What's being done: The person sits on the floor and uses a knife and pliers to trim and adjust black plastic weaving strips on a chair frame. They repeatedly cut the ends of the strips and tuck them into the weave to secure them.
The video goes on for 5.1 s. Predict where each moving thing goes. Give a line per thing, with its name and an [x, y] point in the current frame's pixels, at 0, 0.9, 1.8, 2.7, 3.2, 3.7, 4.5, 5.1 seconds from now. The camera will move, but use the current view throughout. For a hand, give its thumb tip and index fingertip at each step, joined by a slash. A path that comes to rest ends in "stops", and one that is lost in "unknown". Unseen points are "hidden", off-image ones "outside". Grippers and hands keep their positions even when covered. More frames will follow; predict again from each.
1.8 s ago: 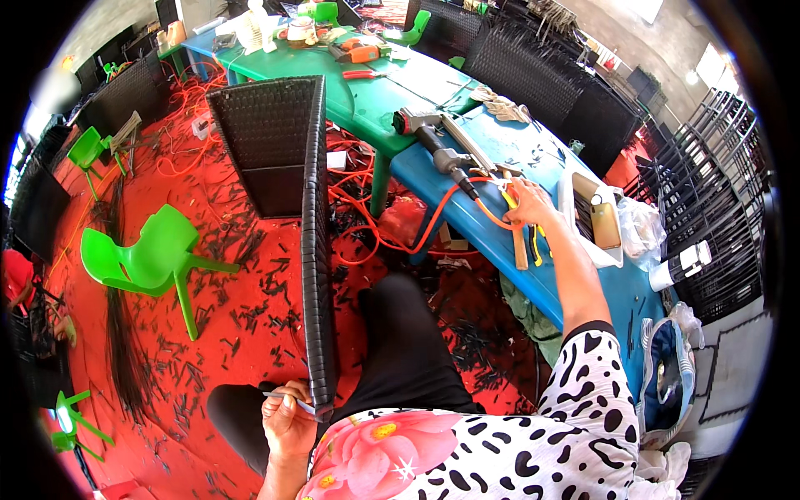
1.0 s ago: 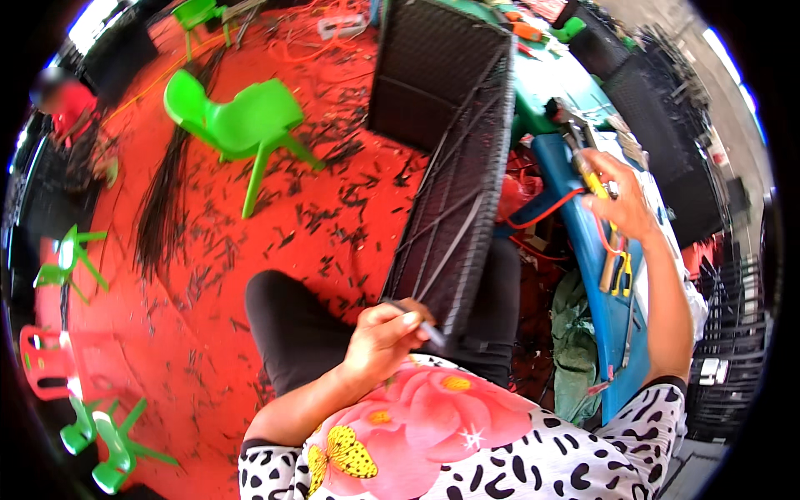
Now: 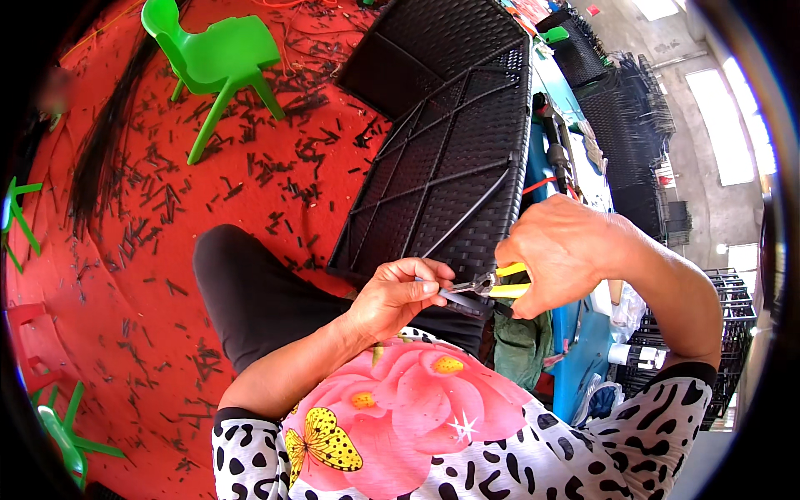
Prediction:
yellow-handled cutting pliers: [498, 284] [502, 290] [518, 297] [495, 350] [495, 349] [496, 353] [482, 352] [475, 344]
black woven chair frame: [448, 156] [442, 160] [443, 158] [448, 168] [448, 166] [457, 170] stops
short black plastic weaving strip: [452, 297] [461, 301] [463, 301] [472, 307] [474, 306] [473, 309] stops
left hand: [434, 286]/[434, 283] [442, 291]/[443, 289] [445, 287]/[446, 286] [458, 294]/[460, 296] [460, 297]/[462, 295] [456, 300]/[459, 296] [451, 300]/[453, 300] [449, 299]/[449, 300]
right hand: [526, 308]/[533, 269] [522, 319]/[533, 283] [520, 341]/[522, 300] [481, 367]/[494, 347] [480, 365]/[491, 349] [483, 372]/[492, 353] [469, 369]/[480, 348] [463, 363]/[471, 350]

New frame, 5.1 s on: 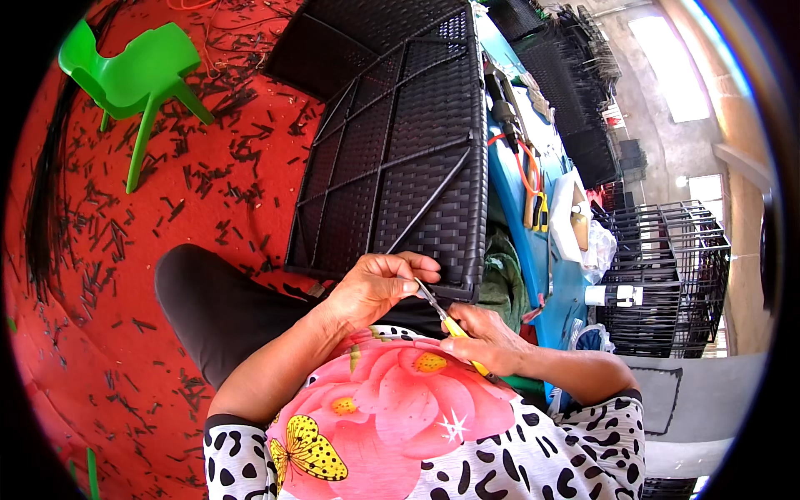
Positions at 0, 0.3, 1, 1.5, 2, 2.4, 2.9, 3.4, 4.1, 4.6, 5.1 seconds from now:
yellow-handled cutting pliers: [451, 325] [495, 362] [550, 258] stops
long knife with pink tassel: hidden hidden hidden hidden hidden hidden [561, 275] [561, 275] [561, 275] [551, 272] [588, 257]
black woven chair frame: [398, 147] [415, 144] [426, 149] [404, 141] [380, 141] [393, 141] [464, 126] [419, 92] [388, 80] [363, 82] [414, 115]
short black plastic weaving strip: [438, 292] [438, 294] [435, 295] [428, 292] [433, 292] [419, 291] [438, 288] [351, 305] [267, 276] [240, 276] [398, 280]
left hand: [415, 285]/[415, 286] [395, 280]/[398, 281] [394, 272]/[397, 278] [393, 272]/[396, 277] [400, 271]/[406, 271] [384, 269]/[385, 267] [299, 244]/[300, 229] [364, 295]/[368, 254] [312, 275]/[329, 272] [286, 281]/[299, 269] [395, 273]/[399, 243]
right hand: [443, 348]/[448, 330] [499, 383]/[469, 339] [556, 234]/[569, 226] [465, 301]/[454, 286] [462, 290]/[460, 280] [459, 307]/[456, 293] [475, 287]/[482, 266] [538, 207]/[540, 205] [569, 248]/[567, 247] [550, 282]/[550, 279] [587, 278]/[590, 271]

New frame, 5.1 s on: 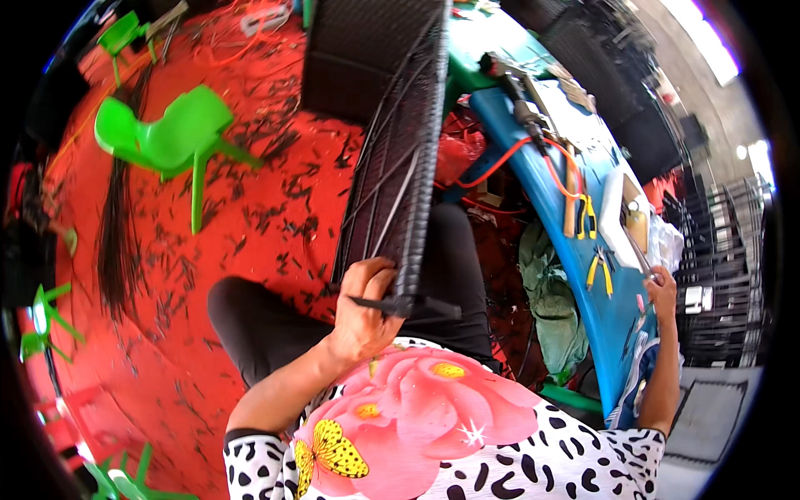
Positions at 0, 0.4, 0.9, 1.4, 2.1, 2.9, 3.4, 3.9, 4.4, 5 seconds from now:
long knife with pink tassel: [642, 260] [486, 249] [431, 333] [352, 341] [329, 329] [425, 322] [431, 323] [429, 324] [455, 316] [491, 219]
black woven chair frame: [394, 144] [375, 158] [365, 167] [358, 167] [356, 167] [371, 165] [376, 150] [388, 154] [391, 151] [396, 161]
short black plastic weaving strip: [398, 305] [416, 294] [433, 292] [439, 280] [450, 279] [456, 280] [442, 267] [435, 270] [441, 265] [476, 286]
left hand: [399, 299]/[393, 271] [408, 300]/[400, 273] [414, 302]/[405, 277] [416, 304]/[408, 276] [418, 303]/[411, 278] [416, 300]/[409, 271] [414, 296]/[407, 267] [410, 296]/[404, 268] [420, 295]/[413, 267] [422, 302]/[419, 272]
right hand: [645, 284]/[648, 275] [554, 276]/[550, 251] [525, 358]/[484, 327] [461, 392]/[441, 330] [442, 335]/[451, 318] [494, 344]/[473, 312] [491, 330]/[477, 295] [480, 328]/[497, 314] [518, 320]/[518, 300] [541, 279]/[545, 261]

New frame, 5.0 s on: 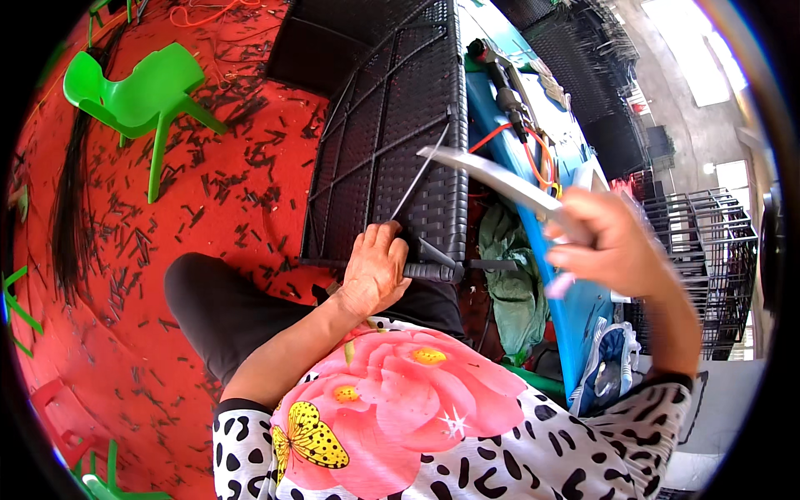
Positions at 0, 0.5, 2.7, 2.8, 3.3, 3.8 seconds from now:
long knife with pink tassel: [525, 194] [473, 156] [456, 260] [456, 264] [461, 272] [462, 278]
black woven chair frame: [388, 131] [397, 125] [479, 130] [479, 129] [483, 130] [474, 133]
short black plastic weaving strip: [460, 264] [479, 258] [432, 285] stops
left hand: [403, 278]/[403, 246] [442, 247]/[421, 265] [440, 276]/[414, 289] [438, 276]/[414, 290] [439, 278]/[418, 290] [434, 272]/[417, 291]
right hand: [555, 255]/[556, 239] [476, 199]/[469, 197] [426, 297]/[434, 283] [426, 296]/[436, 281] [430, 289]/[449, 278] [427, 291]/[445, 278]

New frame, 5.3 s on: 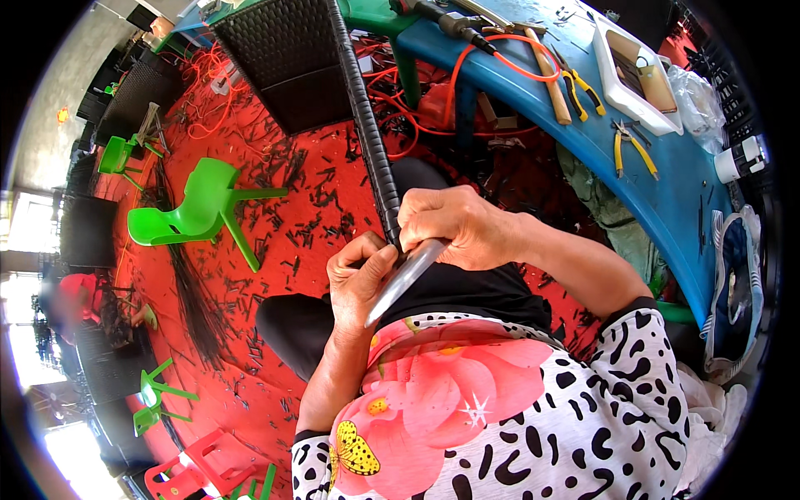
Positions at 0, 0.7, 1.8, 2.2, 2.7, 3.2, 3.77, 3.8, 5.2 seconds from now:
long knife with pink tassel: [410, 275] [339, 257] [404, 252] [403, 241] [448, 181] [434, 166] [365, 221] [364, 217] [400, 254]
black woven chair frame: [350, 100] [354, 117] [328, 144] [322, 141] [340, 158] [321, 138] [304, 165] [303, 165] [313, 169]
short black plastic weaving strip: hidden [372, 256] [392, 255] [399, 255] [443, 233] [445, 215] [395, 250] [393, 250] hidden
left hand: [392, 248]/[383, 272] [376, 263]/[384, 231] [389, 254]/[396, 268] [386, 250]/[392, 266] [390, 254]/[395, 269] [395, 245]/[403, 256] [385, 246]/[399, 251] [384, 247]/[397, 252] [415, 251]/[409, 242]
right hand: [413, 256]/[413, 244] [401, 241]/[400, 236] [418, 262]/[390, 221] [403, 266]/[393, 223] [404, 245]/[421, 199] [414, 233]/[423, 184] [397, 253]/[400, 234] [396, 251]/[401, 234] [424, 245]/[411, 238]

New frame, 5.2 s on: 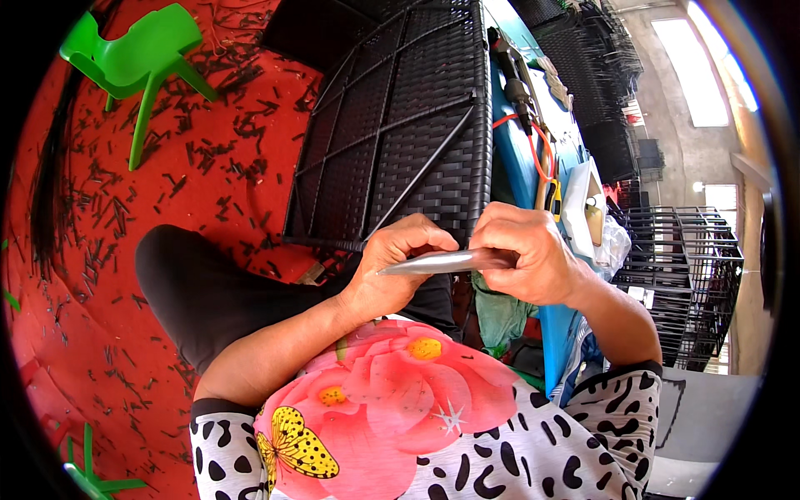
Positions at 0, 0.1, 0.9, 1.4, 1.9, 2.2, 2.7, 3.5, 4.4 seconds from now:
long knife with pink tassel: [452, 261] [452, 258] [434, 257] [439, 245] [432, 255] [508, 163] [532, 239] [507, 222] [491, 236]
black woven chair frame: [394, 112] [392, 114] [382, 112] [388, 113] [389, 114] [385, 107] [420, 101] [419, 111] [406, 108]
short black plastic weaving strip: hidden hidden hidden hidden hidden [459, 251] [500, 268] [490, 251] [460, 247]
left hand: [446, 260]/[454, 252] [444, 260]/[452, 251] [435, 265]/[444, 252] [439, 265]/[442, 254] [441, 269]/[446, 255] [439, 265]/[446, 243] [442, 271]/[459, 244] [421, 268]/[428, 248] [436, 257]/[443, 251]
right hand: [488, 266]/[485, 255] [489, 265]/[489, 255] [474, 263]/[483, 256] [482, 261]/[496, 253] [477, 261]/[480, 250] [491, 212]/[491, 217] [511, 311]/[490, 248] [477, 265]/[476, 234] [483, 263]/[485, 240]

